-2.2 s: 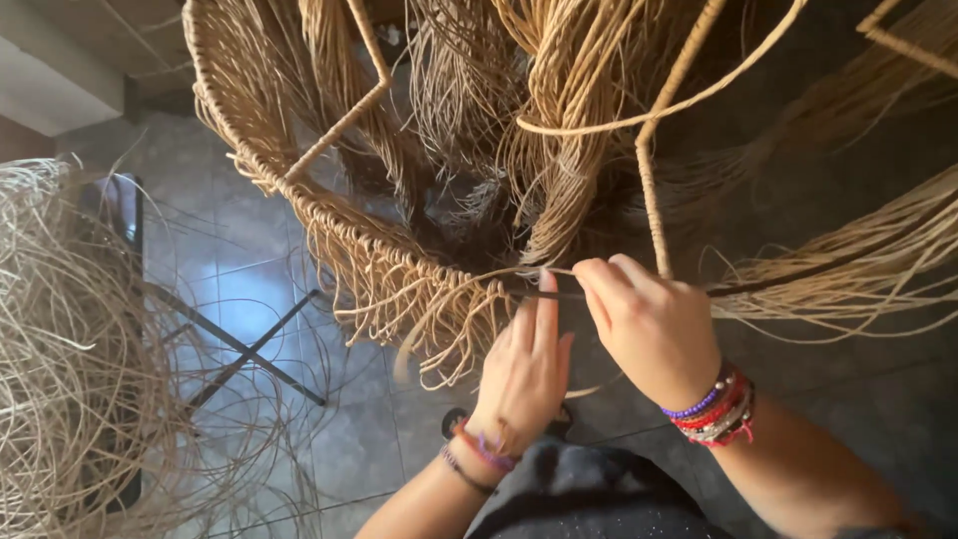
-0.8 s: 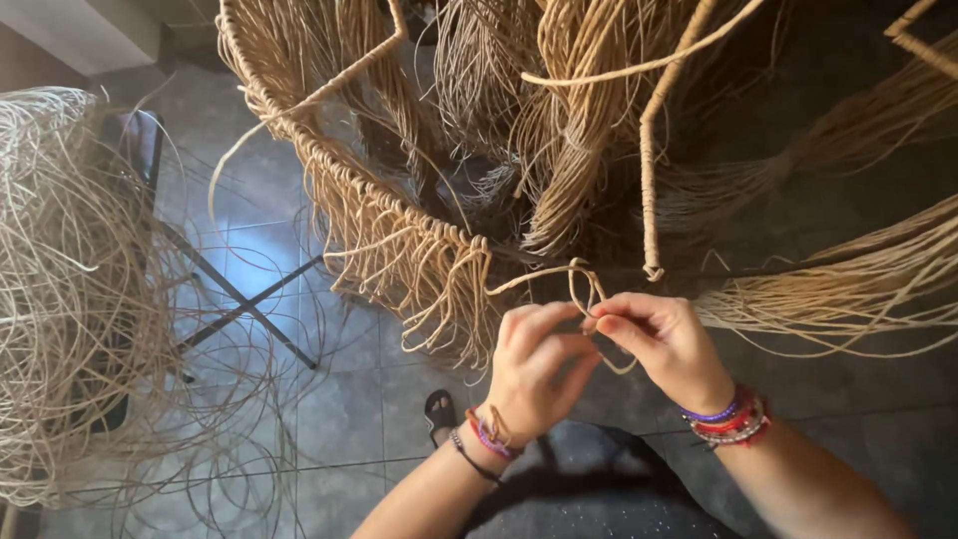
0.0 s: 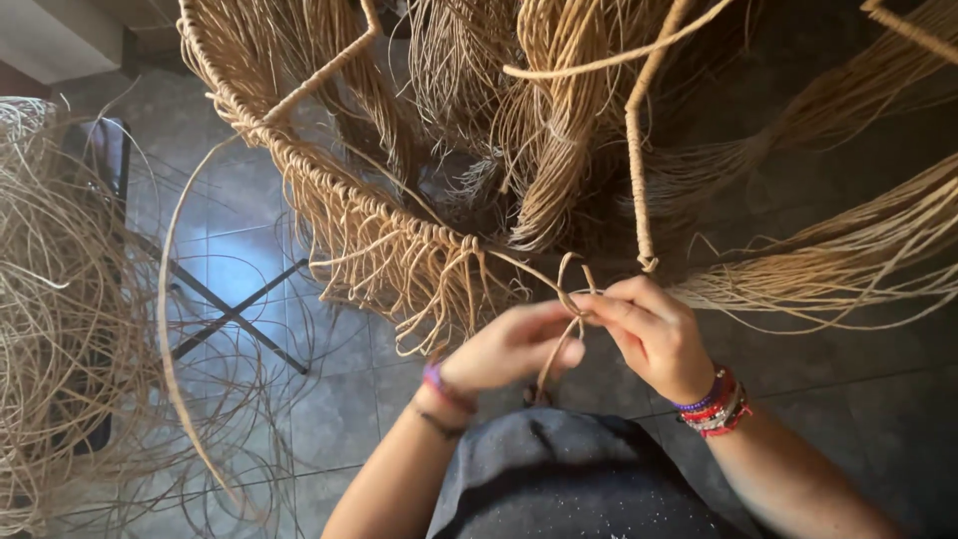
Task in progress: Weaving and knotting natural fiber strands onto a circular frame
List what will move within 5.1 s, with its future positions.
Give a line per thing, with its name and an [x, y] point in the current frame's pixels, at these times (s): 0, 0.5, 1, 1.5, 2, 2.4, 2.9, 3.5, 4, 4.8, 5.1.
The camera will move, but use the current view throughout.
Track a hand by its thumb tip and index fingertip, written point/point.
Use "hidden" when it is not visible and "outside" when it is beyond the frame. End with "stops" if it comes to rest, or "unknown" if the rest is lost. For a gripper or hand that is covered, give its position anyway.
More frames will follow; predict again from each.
tan fiber strand: [566, 296] [575, 303] [572, 297] [564, 292] [564, 298] [553, 287] [514, 303] [435, 172] [411, 148] [490, 294] [452, 307]
left hand: [581, 357]/[595, 333] [591, 391]/[588, 406] [590, 333]/[591, 362] [572, 365]/[558, 357] [549, 357]/[546, 364] [567, 330]/[563, 346] [495, 318]/[505, 290] [434, 178]/[451, 239] [447, 169]/[452, 221] [468, 344]/[472, 380] [478, 304]/[465, 314]
right hand: [597, 308]/[581, 298] [600, 313]/[585, 304] [603, 310]/[584, 301] [587, 308]/[575, 299] [585, 308]/[572, 301] [572, 299]/[559, 291] [531, 309]/[521, 297] [541, 311]/[530, 302] [529, 316]/[517, 325] [524, 272]/[531, 259] [524, 266]/[538, 256]

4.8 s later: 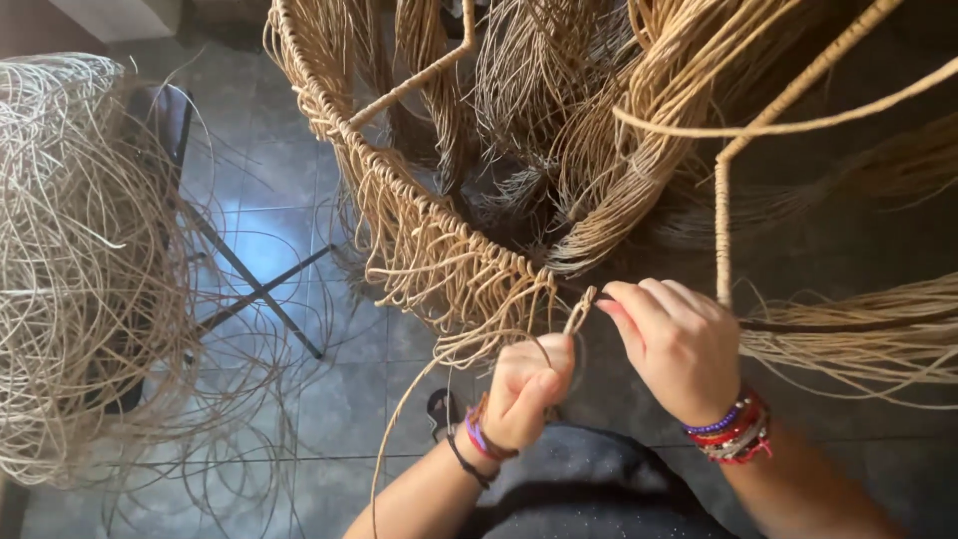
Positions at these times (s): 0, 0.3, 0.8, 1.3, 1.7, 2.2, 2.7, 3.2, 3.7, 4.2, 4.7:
tan fiber strand: [575, 320] [523, 325] hidden hidden hidden hidden hidden hidden hidden hidden hidden
tan fiber strand: hidden hidden hidden hidden hidden hidden outside [91, 293] [77, 282] [61, 262] [159, 327]
left hand: [554, 370]/[543, 404] [553, 326]/[532, 333] [394, 364]/[432, 359] [45, 423]/[64, 407] outside [71, 303]/[71, 290] outside outside [39, 247]/[59, 258] outside [82, 268]/[108, 289]
right hand: [603, 300]/[611, 287] [602, 293]/[616, 284] [473, 389]/[445, 352] [122, 446]/[80, 415] [21, 350]/outside [61, 256]/[31, 239] [1, 218]/[6, 235] [69, 257]/[97, 261] outside [19, 231]/[60, 243] [155, 245]/[162, 266]

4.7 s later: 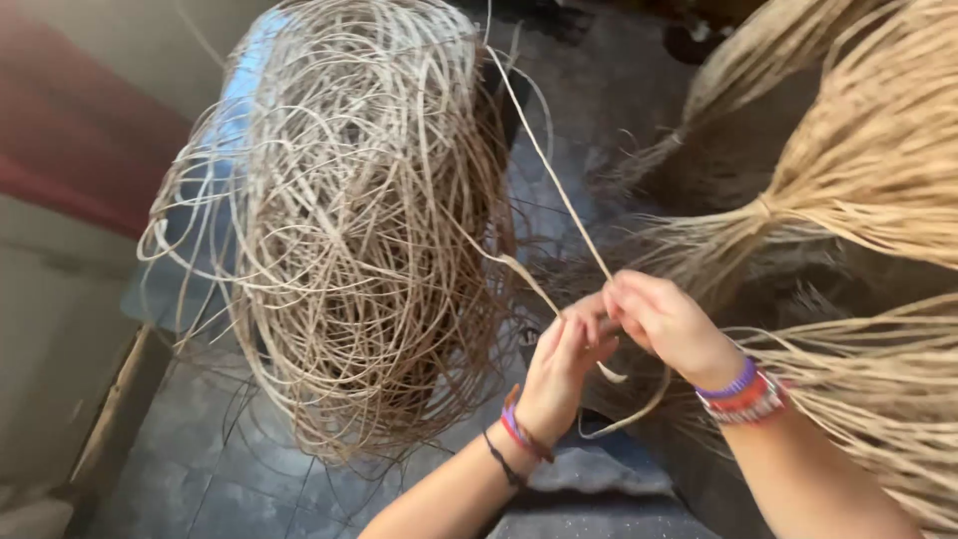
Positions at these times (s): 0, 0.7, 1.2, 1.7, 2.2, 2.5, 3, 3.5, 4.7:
tan fiber strand: [647, 407] [674, 405] [599, 212] [612, 194] [572, 129] [611, 218] [646, 130] [681, 225] [777, 339]
left hand: [573, 312]/[587, 341] [576, 282]/[587, 307] [599, 228]/[609, 251] [548, 119]/[559, 127] [579, 185]/[604, 197] [547, 143]/[566, 143] [635, 221]/[652, 218] [665, 135]/[683, 156] [830, 284]/[848, 309]
right hand: [611, 293]/[611, 318] [632, 283]/[617, 303] [591, 177]/[564, 180] [652, 221]/[646, 238] [590, 154]/[576, 166] [641, 234]/[641, 251] [655, 149]/[627, 169] [688, 264]/[679, 284] [760, 385]/[717, 388]

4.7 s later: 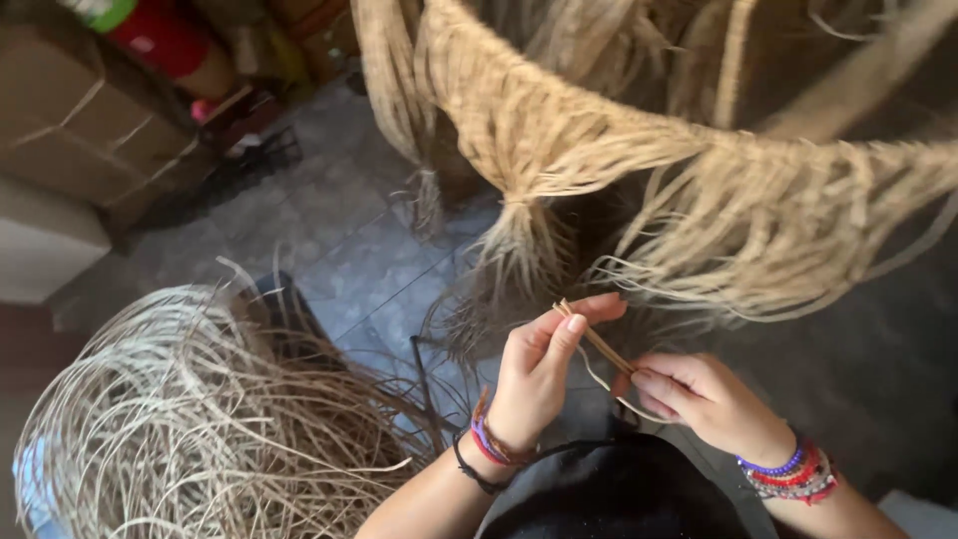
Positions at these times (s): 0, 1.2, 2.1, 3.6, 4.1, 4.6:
tan fiber strand: [606, 350] outside outside outside outside outside
left hand: [583, 317]/[614, 302] outside outside outside outside outside
right hand: [637, 375]/[619, 398] outside outside outside outside outside

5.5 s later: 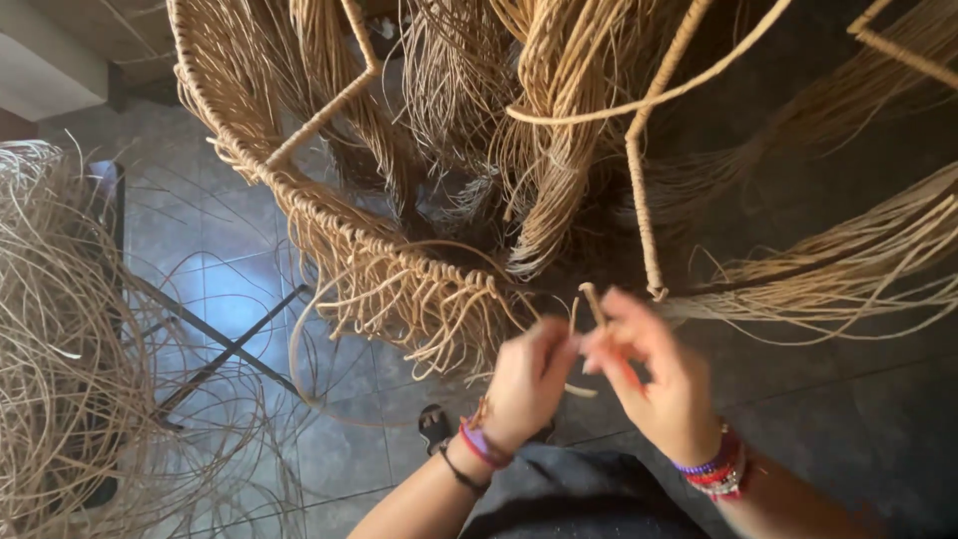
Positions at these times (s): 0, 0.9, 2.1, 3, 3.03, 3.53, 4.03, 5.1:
tan fiber strand: [590, 299] [602, 324] [579, 312] [576, 318] [578, 316] [563, 321] [544, 392] [544, 319]
left hand: [577, 342]/[568, 351] [554, 345]/[576, 329] [505, 321]/[504, 294] [512, 340]/[531, 307] [497, 344]/[516, 316] [484, 370]/[502, 331] [507, 343]/[536, 354] [477, 285]/[478, 285]
right hand: [603, 345]/[609, 300] [600, 339]/[601, 349] [586, 347]/[575, 355] [580, 352]/[561, 359] [581, 353]/[562, 360] [565, 347]/[542, 349] [566, 356]/[560, 350] [559, 362]/[541, 359]

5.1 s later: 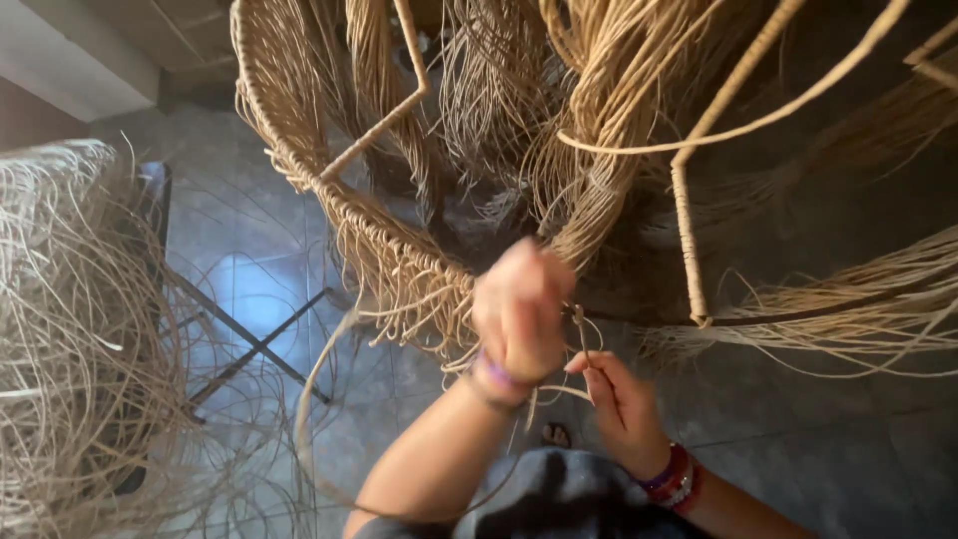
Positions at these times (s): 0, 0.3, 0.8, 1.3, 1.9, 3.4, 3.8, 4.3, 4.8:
tan fiber strand: [579, 329] [582, 336] [547, 338] hidden hidden hidden hidden hidden hidden
tan fiber strand: hidden hidden hidden hidden hidden [45, 258] [36, 256] [61, 313] [54, 377]
left hand: [517, 291]/[516, 290] [545, 384]/[569, 440] [522, 399]/[535, 429] [421, 425]/[473, 404] [32, 499]/[62, 479] outside/[31, 232] [32, 282]/[70, 262] outside outside/[2, 429]
right hand: [591, 374]/[572, 369] [578, 413]/[568, 383] [566, 324]/[614, 333] [522, 383]/[505, 348] [134, 489]/[91, 476] outside [19, 242]/outside [30, 278]/[33, 296] [87, 346]/[90, 345]

